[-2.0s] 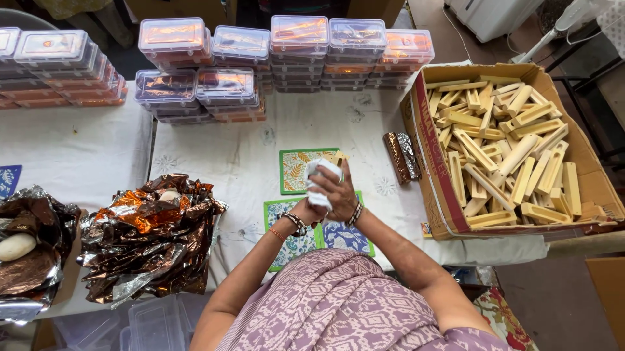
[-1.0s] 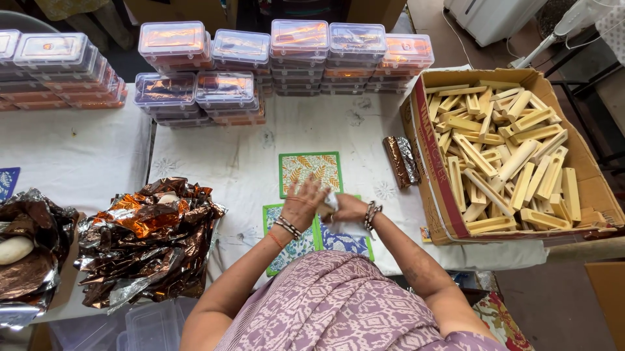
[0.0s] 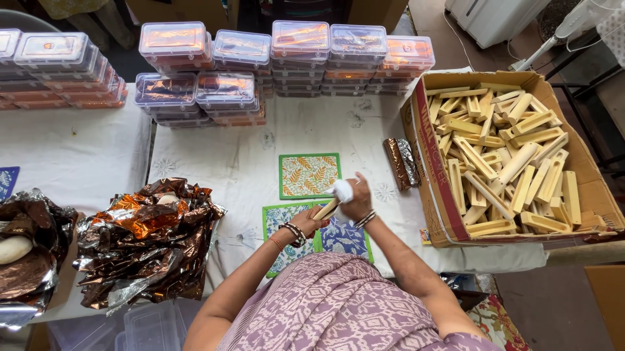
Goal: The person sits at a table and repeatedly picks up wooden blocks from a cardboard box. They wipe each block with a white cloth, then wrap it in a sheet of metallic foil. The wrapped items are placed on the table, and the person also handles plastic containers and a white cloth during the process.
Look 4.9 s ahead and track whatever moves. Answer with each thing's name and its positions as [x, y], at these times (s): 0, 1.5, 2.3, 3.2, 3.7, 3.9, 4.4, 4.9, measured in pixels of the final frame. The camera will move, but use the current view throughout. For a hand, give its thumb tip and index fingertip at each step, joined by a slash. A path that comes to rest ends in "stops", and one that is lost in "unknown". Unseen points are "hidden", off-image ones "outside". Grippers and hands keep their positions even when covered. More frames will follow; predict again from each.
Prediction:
white cloth: [342, 191] [341, 198] [389, 205] stops
pair of grooved wooden blocks: [327, 209] [332, 214] [333, 179] [337, 179] [339, 188] [326, 204] [321, 214] [314, 217]
left hand: [330, 222]/[325, 218] [335, 227]/[330, 217] [332, 201]/[325, 193] [319, 189]/[322, 184] [319, 207]/[313, 198] [318, 212]/[313, 202] [307, 225]/[313, 207] [225, 193]/[214, 185]
right hand: [336, 191]/[334, 186] [335, 199]/[336, 190] [334, 192]/[333, 186] [349, 174]/[332, 177] [334, 195]/[341, 182] [330, 212]/[332, 199] [330, 221]/[327, 206] [328, 222]/[324, 208]

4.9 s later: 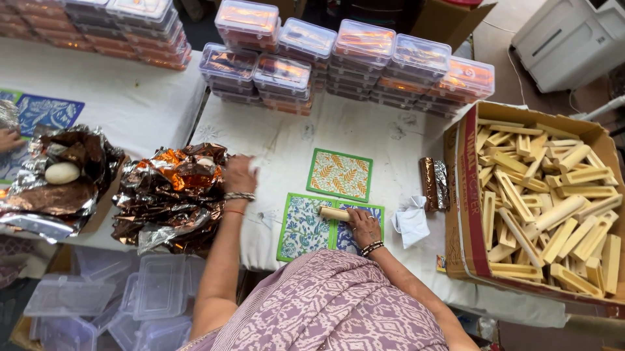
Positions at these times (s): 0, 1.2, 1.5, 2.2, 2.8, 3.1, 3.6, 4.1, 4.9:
pair of grooved wooden blocks: [336, 214] [337, 214] [348, 218] [348, 218] [348, 218] [348, 218] [348, 218] [352, 214] [369, 185]
orange and silver foil sheet: hidden [293, 146] [346, 179] [357, 180] [360, 197] [354, 209] [330, 179] [344, 177] [357, 183]
left hand: [258, 170]/[250, 160] [260, 147]/[260, 145] [319, 166]/[321, 168] [323, 168]/[329, 170] [326, 182]/[326, 172] [345, 211]/[348, 198] [305, 173]/[306, 176] [319, 179]/[317, 174] [344, 212]/[342, 203]
right hand: [348, 223]/[347, 208] [343, 219]/[350, 197] [354, 191]/[354, 181] [369, 188]/[367, 187] [372, 192]/[371, 191] [354, 206]/[354, 204] [366, 194]/[369, 188] [358, 227]/[357, 212] [368, 202]/[378, 192]

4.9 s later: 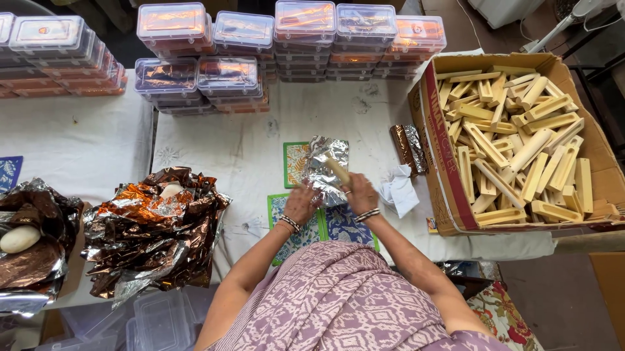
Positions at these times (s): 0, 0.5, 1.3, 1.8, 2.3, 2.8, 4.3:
pair of grooved wooden blocks: [338, 171] [342, 174] [330, 178] [333, 178] [341, 192] [338, 188] [326, 193]
left hand: [322, 201]/[318, 192] [314, 212]/[316, 202] [318, 173]/[318, 161] [329, 180]/[320, 158] [309, 213]/[316, 199] [318, 205]/[311, 177] [316, 211]/[316, 202]
right hand: [342, 186]/[349, 174] [348, 187]/[351, 176] [336, 178]/[329, 178] [331, 194]/[332, 176] [348, 205]/[353, 187] [347, 200]/[348, 187] [342, 197]/[336, 185]

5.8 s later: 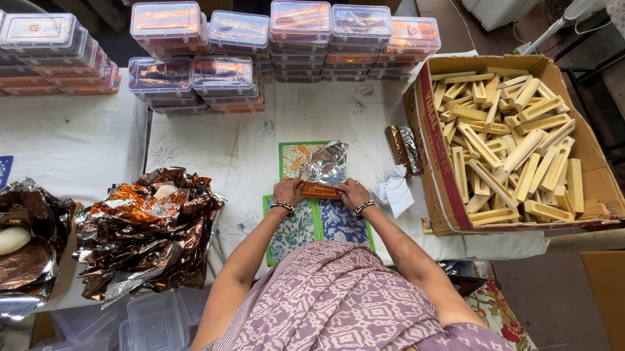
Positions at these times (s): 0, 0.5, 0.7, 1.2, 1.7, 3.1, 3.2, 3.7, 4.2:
orange and silver foil sheet: [322, 175] [325, 178] [326, 176] [321, 171] [319, 171] [318, 158] [319, 157] [318, 156] [319, 168]
left hand: [303, 185]/[302, 183] [313, 197]/[316, 187] [308, 193]/[316, 184] [309, 190]/[314, 182] [306, 185]/[311, 176] [306, 167]/[309, 157] [306, 165]/[307, 159] [308, 163]/[310, 154] [307, 176]/[311, 163]
right hand: [338, 192]/[334, 187] [338, 189]/[337, 184] [340, 185]/[344, 173] [333, 190]/[329, 180] [333, 182]/[331, 175] [330, 161]/[330, 155] [329, 161]/[330, 155] [329, 164]/[326, 152] [329, 171]/[329, 167]

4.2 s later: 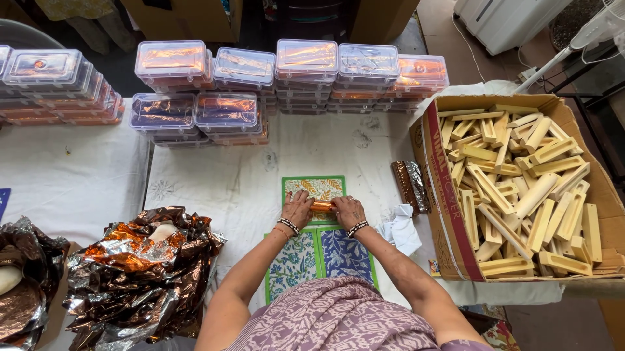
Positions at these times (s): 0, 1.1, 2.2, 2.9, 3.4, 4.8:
white cloth: [400, 229] [400, 229] [400, 229] [400, 229] [400, 229] [347, 250]
orange and silver foil sheet: [322, 206] [326, 212] [324, 230] [391, 177] [389, 182] [389, 186]
left hand: [309, 212]/[314, 199] [306, 231]/[307, 195] [297, 222]/[292, 219] [284, 237]/[286, 235] [282, 243]/[285, 241] [281, 242]/[283, 240]
right hand: [332, 207]/[333, 202] [353, 219]/[344, 219] [350, 251]/[342, 232] [395, 192]/[395, 189] [395, 202]/[401, 198] [375, 216]/[376, 211]

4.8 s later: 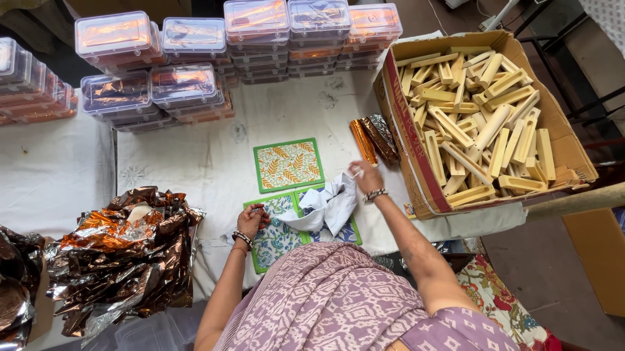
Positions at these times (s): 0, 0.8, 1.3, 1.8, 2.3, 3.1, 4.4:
white cloth: [327, 207] [328, 206] [328, 206] [328, 206] [328, 206] [318, 208] [314, 204]
left hand: [262, 208]/[265, 206] [263, 207]/[266, 205] [263, 207]/[265, 205] [262, 207]/[265, 205] [262, 208]/[264, 206] [216, 296]/[219, 289] outside
right hand: [350, 170]/[351, 166] [385, 161]/[387, 144] [383, 159]/[392, 145] [388, 159]/[391, 150] [354, 173]/[364, 160] [307, 225]/[305, 207] [307, 218]/[304, 203]

